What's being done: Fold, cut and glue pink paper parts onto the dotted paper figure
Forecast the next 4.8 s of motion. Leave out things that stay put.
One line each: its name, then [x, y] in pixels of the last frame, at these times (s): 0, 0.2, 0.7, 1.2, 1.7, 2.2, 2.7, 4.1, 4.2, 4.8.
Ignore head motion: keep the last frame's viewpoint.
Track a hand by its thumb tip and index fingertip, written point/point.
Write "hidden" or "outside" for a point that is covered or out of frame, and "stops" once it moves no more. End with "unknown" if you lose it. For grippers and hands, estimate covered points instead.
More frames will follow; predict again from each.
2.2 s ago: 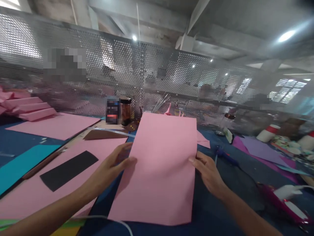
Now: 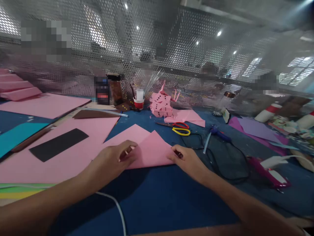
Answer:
pink paper sheet: [137, 149] [131, 143] [132, 143] [132, 142] [130, 142] [130, 142] [131, 142] [130, 140] stops
left hand: [137, 154]/[135, 147] [143, 165]/[158, 153] [149, 171]/[160, 155] [150, 166]/[159, 149] [150, 163]/[158, 148] [150, 165]/[157, 148] [151, 167]/[157, 148] [151, 167]/[158, 150] stops
right hand: [168, 154]/[172, 159] [167, 153]/[169, 157] [172, 152]/[170, 147] [176, 155]/[175, 149] [180, 151]/[177, 148] [182, 152]/[180, 152] [184, 154]/[182, 153] [185, 152]/[182, 152] [185, 152]/[182, 151] [188, 150]/[185, 153]

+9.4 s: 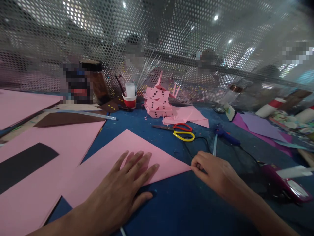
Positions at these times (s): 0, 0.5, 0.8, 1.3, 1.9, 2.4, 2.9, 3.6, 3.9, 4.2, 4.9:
left hand: [151, 192]/[159, 166] [151, 192]/[159, 166] [151, 192]/[159, 166] [151, 192]/[159, 167] [149, 192]/[160, 167] [147, 186]/[159, 167] [143, 180]/[159, 167] [149, 188]/[162, 171] [151, 202]/[165, 176] [151, 203]/[164, 177] [154, 208]/[164, 176]

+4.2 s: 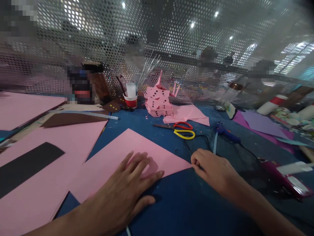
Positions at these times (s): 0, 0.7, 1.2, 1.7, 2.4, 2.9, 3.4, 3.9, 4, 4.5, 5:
pink paper sheet: [122, 155] [123, 157] [124, 159] [124, 158] [124, 157] [125, 156] [125, 157] [124, 158] [125, 158] [126, 157] [128, 161]
left hand: [153, 198]/[165, 173] [156, 202]/[165, 173] [155, 204]/[165, 175] [154, 204]/[164, 176] [153, 203]/[164, 176] [155, 204]/[166, 176] [155, 203]/[166, 175] [154, 205]/[165, 177] [154, 205]/[165, 177] [145, 202]/[158, 180] [132, 206]/[144, 185]
right hand: [198, 163]/[195, 166] [197, 164]/[196, 166] [196, 161]/[194, 164] [177, 192]/[165, 183] [180, 194]/[170, 181] [196, 180]/[183, 175] [207, 173]/[197, 173] [185, 188]/[172, 182] [186, 188]/[173, 182] stops

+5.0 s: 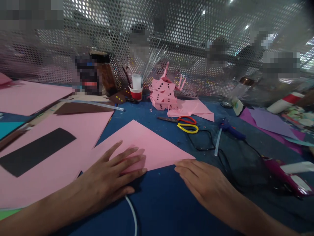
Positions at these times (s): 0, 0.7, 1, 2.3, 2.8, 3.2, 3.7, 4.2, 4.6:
pink paper sheet: [132, 148] [130, 152] [129, 153] [128, 153] [129, 153] [131, 152] [131, 151] [132, 154] [127, 122]
left hand: [135, 188]/[147, 171] [109, 191]/[126, 174] [100, 199]/[118, 177] unknown
right hand: [188, 176]/[175, 171] [188, 174]/[175, 171] [188, 175]/[175, 171] [190, 172]/[179, 170] [192, 161]/[191, 165] [190, 161]/[191, 165] [189, 161]/[190, 163] [192, 156]/[187, 156] [202, 143]/[208, 125]

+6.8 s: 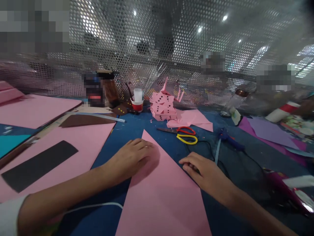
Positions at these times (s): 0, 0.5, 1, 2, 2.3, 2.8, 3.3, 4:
pink paper sheet: [161, 189] [161, 183] stops
left hand: [148, 155]/[156, 152] [153, 157]/[155, 147] stops
right hand: [185, 165]/[178, 165] [159, 145]/[155, 143] [158, 144]/[155, 143] [163, 148]/[160, 149] [165, 150]/[161, 152] [169, 155]/[164, 155] [176, 161]/[170, 161] [183, 167]/[177, 167]

